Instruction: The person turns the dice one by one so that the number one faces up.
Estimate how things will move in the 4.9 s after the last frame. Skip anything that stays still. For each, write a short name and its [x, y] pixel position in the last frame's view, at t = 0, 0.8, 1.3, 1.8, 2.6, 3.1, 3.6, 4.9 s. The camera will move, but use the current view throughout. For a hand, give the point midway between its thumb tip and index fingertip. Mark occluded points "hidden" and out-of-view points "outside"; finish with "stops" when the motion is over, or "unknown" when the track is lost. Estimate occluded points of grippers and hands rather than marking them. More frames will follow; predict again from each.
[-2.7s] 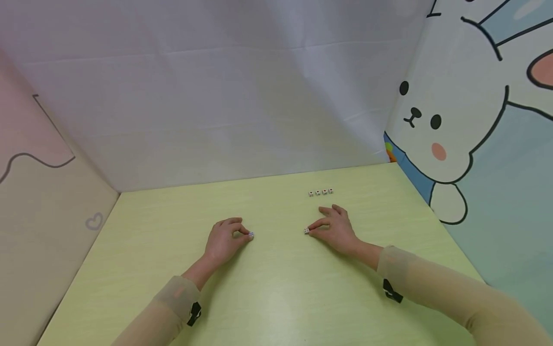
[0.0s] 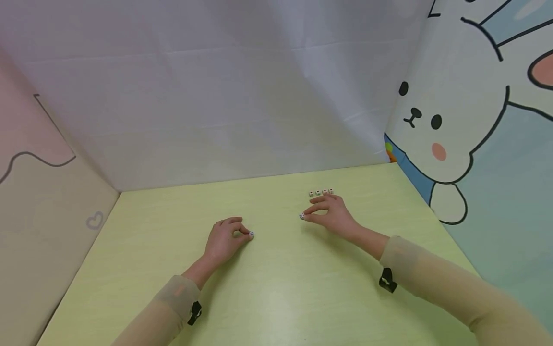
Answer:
small white die: [302, 216] [301, 216] [300, 230] [300, 230] [302, 229] [304, 230] [307, 232] [304, 228]
right hand: [304, 216] [303, 217] [302, 231] [303, 232] [304, 230] [304, 231] [309, 230] [305, 227]

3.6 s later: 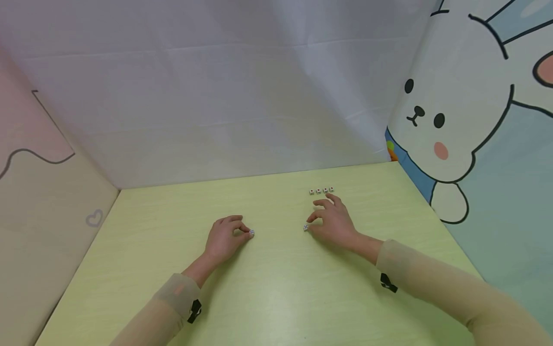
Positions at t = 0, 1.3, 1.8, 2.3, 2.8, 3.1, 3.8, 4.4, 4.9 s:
small white die: [306, 228] [303, 223] [302, 205] [302, 218] [300, 227] stops
right hand: [308, 226] [304, 222] [303, 207] [303, 218] [302, 228] stops

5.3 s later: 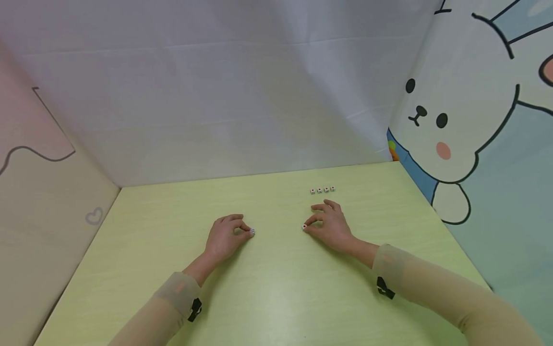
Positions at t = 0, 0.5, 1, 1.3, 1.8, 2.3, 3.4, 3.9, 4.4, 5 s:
small white die: [304, 227] [320, 205] [344, 179] [347, 174] [342, 186] stops
small white die: [252, 233] [252, 233] [252, 233] [252, 233] [252, 233] [252, 233] [252, 231] [259, 225] [271, 229] [270, 230]
left hand: [249, 234] [249, 233] [250, 233] [249, 233] [249, 234] [250, 234] [249, 232] [257, 228] [269, 231] [268, 231]
right hand: [305, 228] [321, 206] [345, 181] [347, 176] [344, 184] stops

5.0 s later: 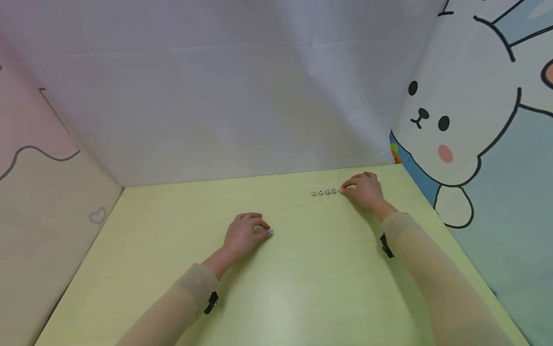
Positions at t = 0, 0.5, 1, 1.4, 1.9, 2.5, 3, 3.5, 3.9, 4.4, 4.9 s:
small white die: [270, 232] [271, 230] [271, 230] [271, 230] [276, 215] [281, 220] [282, 226] stops
left hand: [268, 232] [267, 230] [268, 231] [269, 231] [273, 217] [278, 221] [278, 227] [276, 229] [274, 230] [269, 227] [274, 227]

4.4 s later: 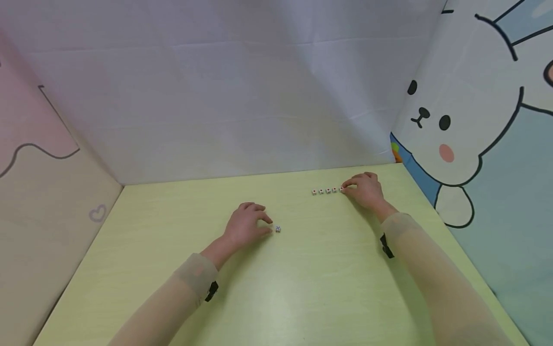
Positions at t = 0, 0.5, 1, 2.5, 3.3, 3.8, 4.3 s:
small white die: [278, 230] [278, 229] [278, 229] [279, 210] [282, 212] [281, 220] [273, 218]
left hand: [269, 227] [274, 227] [275, 229] [274, 213] [278, 214] [276, 222] [271, 219]

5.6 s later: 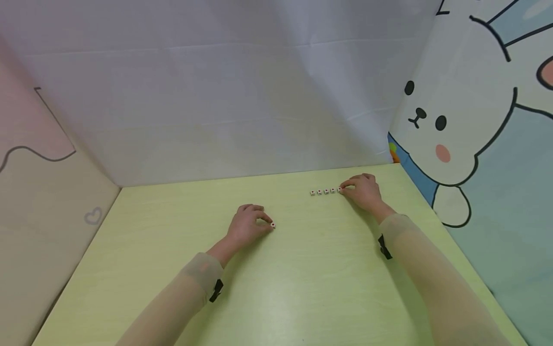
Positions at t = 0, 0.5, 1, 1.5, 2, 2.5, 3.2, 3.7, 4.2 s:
small white die: [273, 225] [274, 227] [275, 225] [287, 197] [296, 185] [298, 197] [303, 197] stops
left hand: [271, 226] [271, 228] [273, 225] [285, 198] [293, 186] [295, 196] [300, 198] [301, 195] [301, 193]

